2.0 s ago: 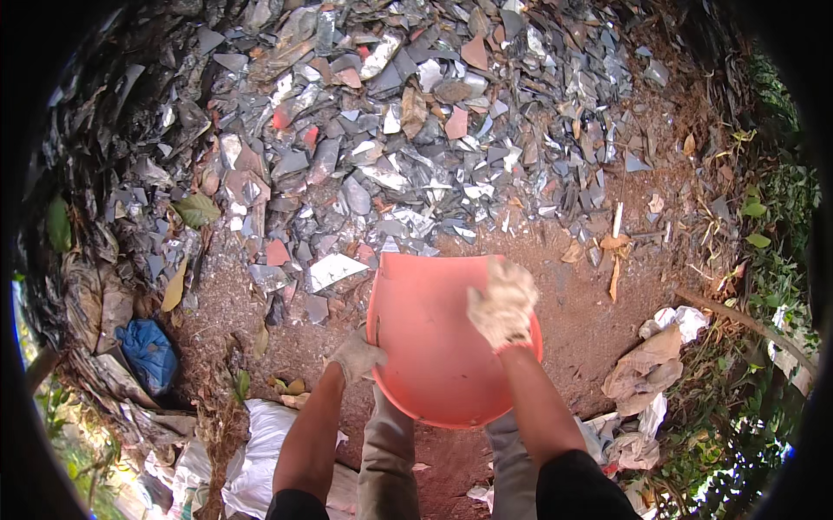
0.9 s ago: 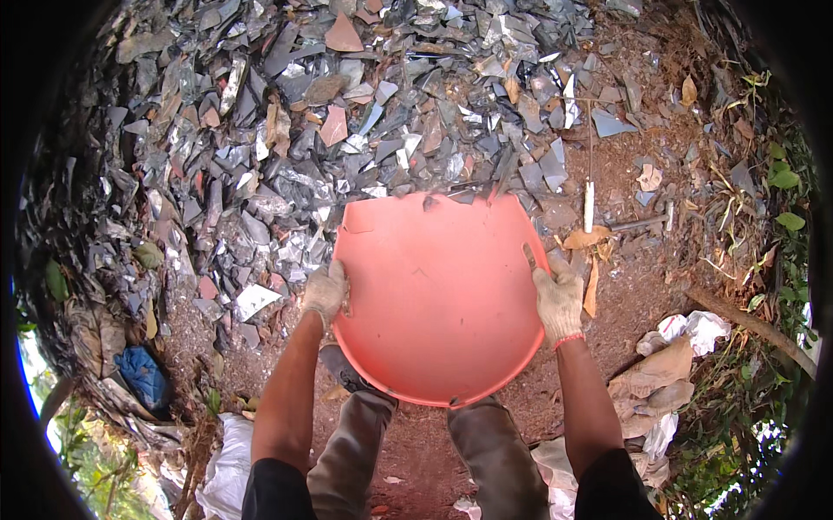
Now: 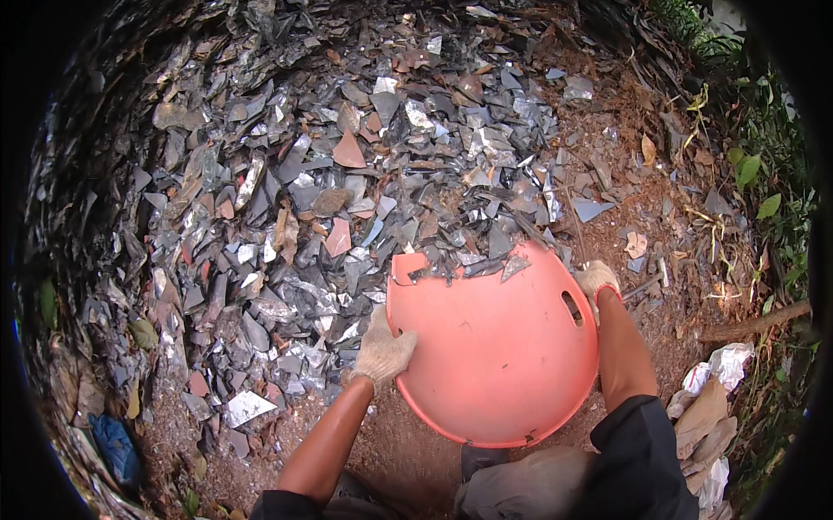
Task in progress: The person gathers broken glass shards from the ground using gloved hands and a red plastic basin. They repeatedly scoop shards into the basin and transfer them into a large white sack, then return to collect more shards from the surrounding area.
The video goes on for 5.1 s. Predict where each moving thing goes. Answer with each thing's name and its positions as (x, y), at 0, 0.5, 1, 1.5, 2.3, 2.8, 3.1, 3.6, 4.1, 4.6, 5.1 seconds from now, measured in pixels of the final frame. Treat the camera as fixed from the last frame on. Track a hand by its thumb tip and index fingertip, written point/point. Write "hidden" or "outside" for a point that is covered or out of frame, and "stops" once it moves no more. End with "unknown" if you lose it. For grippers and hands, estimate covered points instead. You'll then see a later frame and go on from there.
red plastic basin: (492, 346) (498, 343) (509, 343) (508, 344) (512, 368) stops
metal hand rake with white handle: (581, 242) (535, 138) (533, 191) (512, 153) (493, 189) (482, 206) (516, 285) (600, 271) (482, 213) (528, 329) (634, 261)
bunch of broken glass shards: hidden hidden hidden (475, 234) (454, 225) (455, 233) (479, 292) (506, 349) (495, 368) (505, 364) (503, 370)
left hand: (408, 331)/(392, 320) (397, 342)/(407, 340) (423, 331)/(431, 327) (430, 328)/(428, 324) (441, 192)/(408, 171) (438, 222)/(410, 189) (460, 317)/(440, 250) (519, 398)/(528, 344) (447, 276)/(403, 232) (489, 348)/(473, 296) (559, 446)/(570, 409)
right hand: (579, 271)/(591, 268) (517, 179)/(519, 176) (547, 238)/(548, 235) (528, 195)/(531, 186) (497, 232)/(500, 220) (501, 261)/(505, 247) (546, 351)/(555, 336) (621, 341)/(636, 329) (495, 272)/(501, 254) (547, 403)/(559, 390) (639, 326)/(655, 319)

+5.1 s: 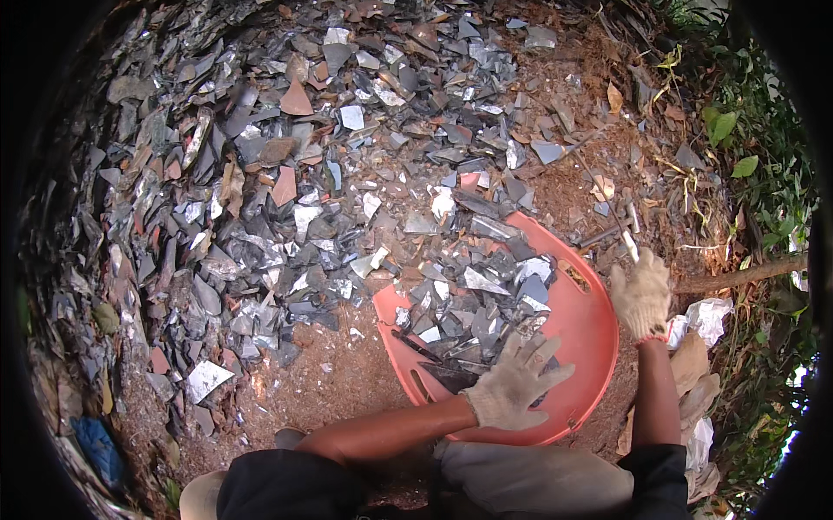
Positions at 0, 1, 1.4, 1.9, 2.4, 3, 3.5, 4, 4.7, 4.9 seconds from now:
red plastic basin: (501, 335) (383, 298) outside hidden hidden hidden hidden hidden (304, 279) (304, 279)
metal hand rake with white handle: (607, 203) (599, 137) hidden hidden hidden hidden hidden hidden hidden hidden
bunch of broken glass shards: (469, 318) (396, 299) outside hidden hidden hidden outside outside outside hidden
left hand: (534, 401)/(544, 358) (269, 375)/(284, 393) unknown
right hand: (614, 270)/(632, 263) (516, 184)/(509, 235) (138, 306)/(226, 304) unknown

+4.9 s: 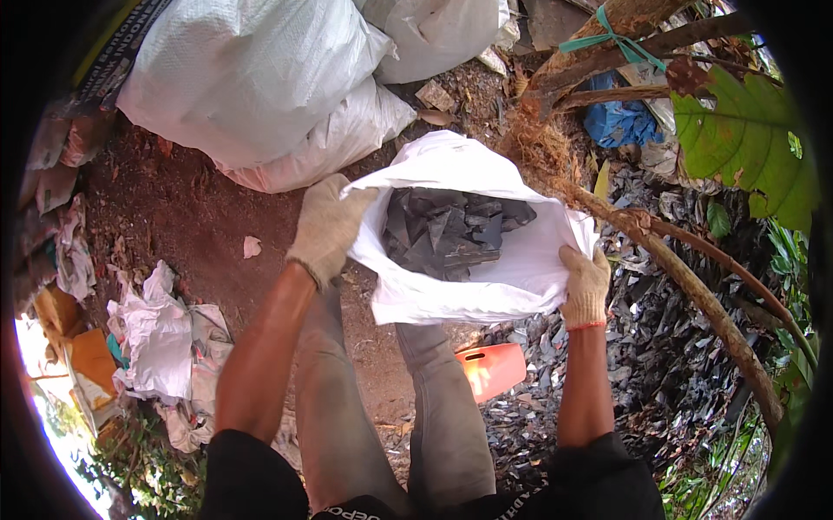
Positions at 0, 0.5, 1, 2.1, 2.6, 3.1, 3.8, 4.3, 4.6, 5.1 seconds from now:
bunch of broken glass shards: (449, 231) (433, 189) hidden hidden hidden hidden hidden hidden hidden hidden
white woven sack with rolled rim: (466, 237) (460, 226) (446, 187) (431, 138) (423, 212) stops
large plain white empty sack: (154, 335) (154, 335) (154, 335) (154, 335) (154, 335) (159, 344) (242, 403) (202, 449) (182, 423) (158, 377)
white sack with green print: hidden hidden hidden hidden (158, 286) (158, 286) (167, 308) (204, 341) (210, 352) (223, 354)
left hand: (372, 186)/(370, 202) (353, 173)/(329, 180) (443, 245)/(394, 180) (427, 185)/(357, 155) (258, 344)/(253, 351) (243, 385)/(254, 382) (298, 430)/(306, 428) (192, 462)/(206, 470) (209, 379)/(212, 385) (237, 389)/(243, 394)
right hand: (563, 250)/(569, 237) (582, 249)/(593, 248) (430, 190)/(426, 144) (435, 99)/(437, 73) (412, 203)/(439, 181) (185, 324)/(184, 303) (171, 306)/(154, 291) (214, 355)/(216, 362) (243, 371)/(247, 376) (201, 314)/(203, 312)

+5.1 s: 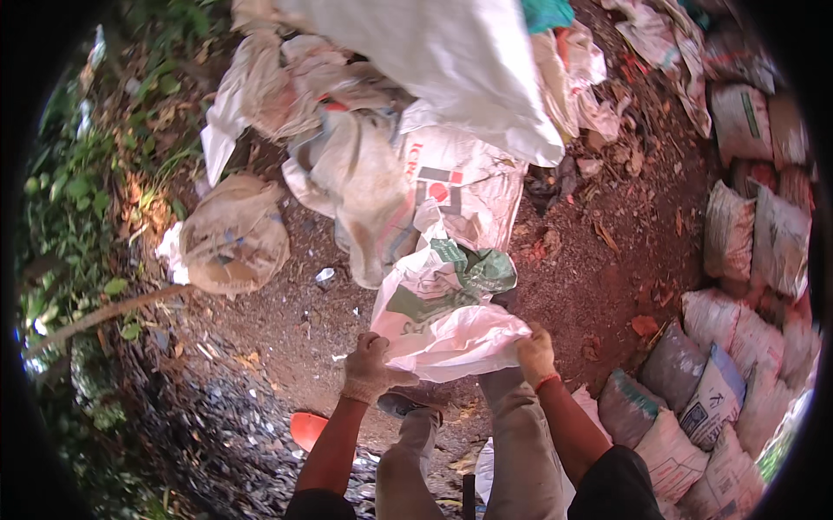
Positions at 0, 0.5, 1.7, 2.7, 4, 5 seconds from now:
white sack with green print: (445, 312) (263, 463) (340, 468) (331, 457) (308, 450) (281, 442)
left hand: (412, 368)/(388, 345) (280, 501)/(271, 499) (370, 508)/(373, 503) (391, 472)/(383, 467) (355, 478)/(359, 462) (334, 475)/(341, 461)
right hand: (516, 343)/(512, 330) (241, 458)/(233, 442) (312, 445)/(319, 432) (309, 445)/(309, 445) (280, 408)/(286, 407) (262, 394)/(263, 389)

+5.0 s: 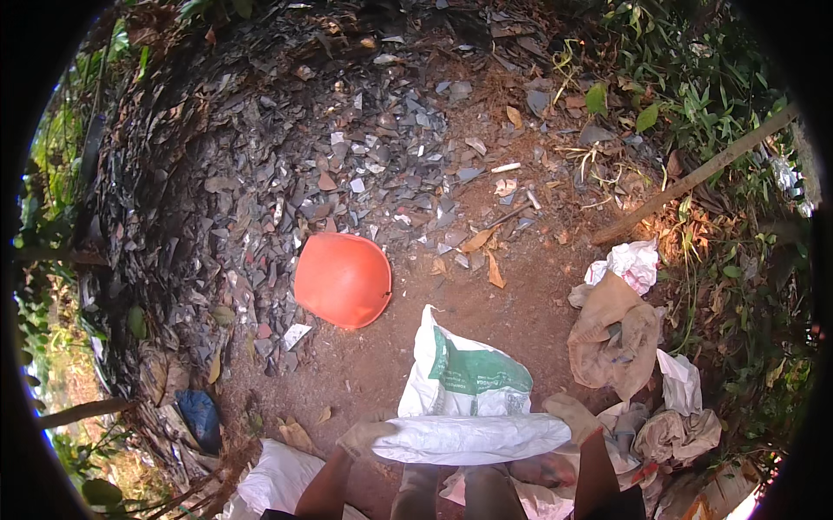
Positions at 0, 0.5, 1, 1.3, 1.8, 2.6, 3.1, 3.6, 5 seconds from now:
red plastic basin: (342, 279) (342, 279) (342, 279) (342, 279) (342, 279) (336, 269) (228, 264) (248, 284) (294, 266)
metal hand rake with white handle: (489, 172) (489, 172) (489, 172) (489, 172) (489, 172) (488, 183) (422, 119) (374, 112) (377, 156)
white sack with green print: (466, 400) (411, 434) (361, 445) (313, 431) (247, 388) (249, 319) stops
left hand: (400, 441)/(402, 430) (380, 433)/(381, 421) (358, 483)/(348, 462) (355, 474)/(345, 455) (276, 426)/(250, 421) (304, 324)/(318, 319) (192, 321)/(192, 336) (286, 321)/(280, 321) (270, 319)/(260, 308)
right hand: (546, 431)/(540, 416) (483, 432)/(486, 427) (449, 420)/(446, 414) (349, 442)/(357, 429) (467, 293)/(481, 289) (510, 195)/(512, 191) (436, 139)/(444, 136) (385, 137)/(392, 127) (404, 183)/(411, 177)

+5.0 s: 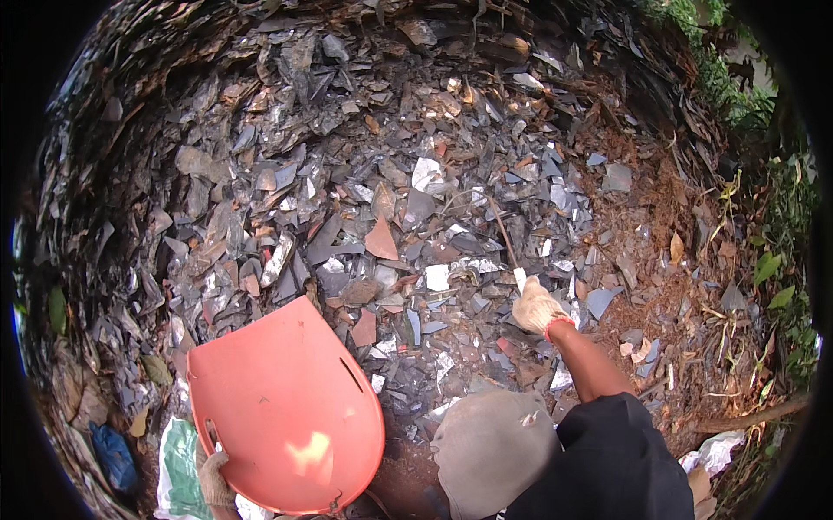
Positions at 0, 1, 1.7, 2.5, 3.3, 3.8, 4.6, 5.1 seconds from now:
red plastic basin: (286, 409) (300, 384) (472, 434) (390, 370) stops
metal hand rake with white handle: (505, 239) (526, 203) (683, 412) (671, 488) stops
small metal hammer: (653, 386) (653, 386) (653, 386) (653, 386) (652, 409) (610, 486) (634, 480) (634, 480)
left hand: (225, 465)/(208, 426) (221, 439)/(210, 408) (356, 425)/(365, 408) (407, 500)/(408, 463) (482, 397)/(485, 383) (530, 404)/(543, 393) (496, 328)/(493, 292) (571, 460)/(578, 447)
right hand: (521, 300)/(528, 290) (540, 258)/(545, 252) (653, 441)/(665, 442) (530, 359)/(551, 345) (636, 418)/(646, 415) (633, 452)/(641, 445) (624, 383)/(641, 390) (588, 326)/(597, 317)

